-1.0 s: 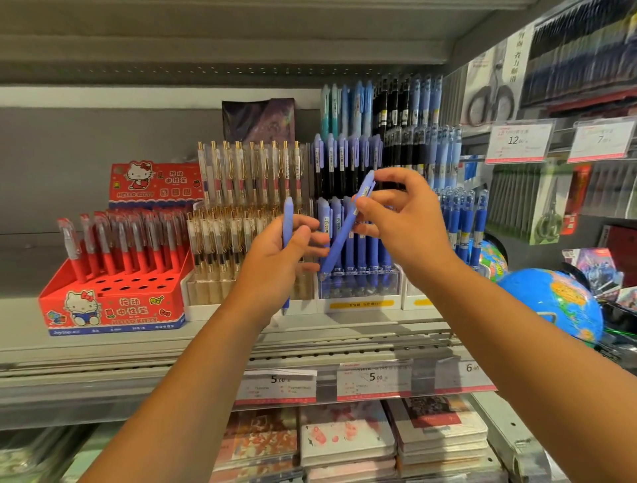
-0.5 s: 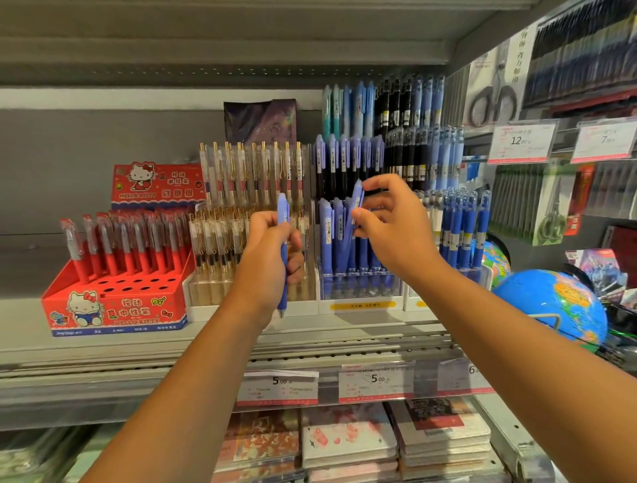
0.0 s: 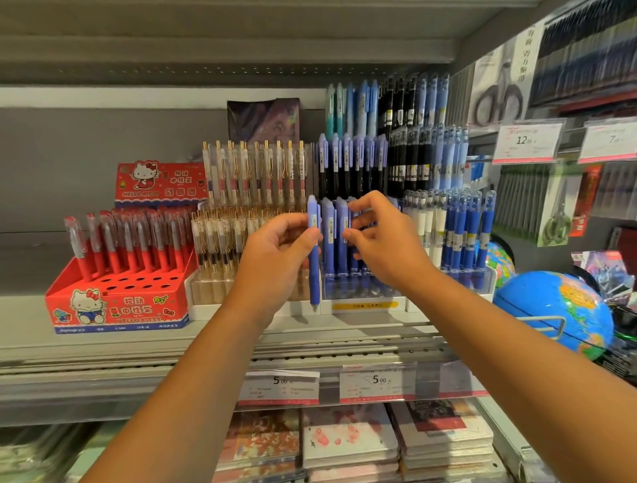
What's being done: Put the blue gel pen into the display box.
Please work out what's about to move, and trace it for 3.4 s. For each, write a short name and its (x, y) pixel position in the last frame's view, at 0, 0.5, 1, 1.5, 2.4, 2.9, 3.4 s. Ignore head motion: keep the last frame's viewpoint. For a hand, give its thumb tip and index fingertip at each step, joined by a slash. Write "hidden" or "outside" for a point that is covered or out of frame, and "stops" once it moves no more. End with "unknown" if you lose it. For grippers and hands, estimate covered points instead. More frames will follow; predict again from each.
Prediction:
blue gel pen: (314, 251) (328, 245) stops
blue gel pen: (354, 244) (357, 235) (361, 224) (356, 238) (355, 245) stops
left hand: (313, 228)/(320, 219) (326, 225)/(330, 213) (345, 225)/(333, 181) (345, 254)/(340, 186) (334, 230)/(328, 175) (212, 244)/(228, 228) (81, 262)/(80, 277)
right hand: (344, 228)/(347, 209) (332, 240)/(342, 208) (356, 220)/(366, 173) (355, 232)/(361, 195) (356, 240)/(366, 185) (269, 246)/(284, 193) (177, 294)/(169, 279)

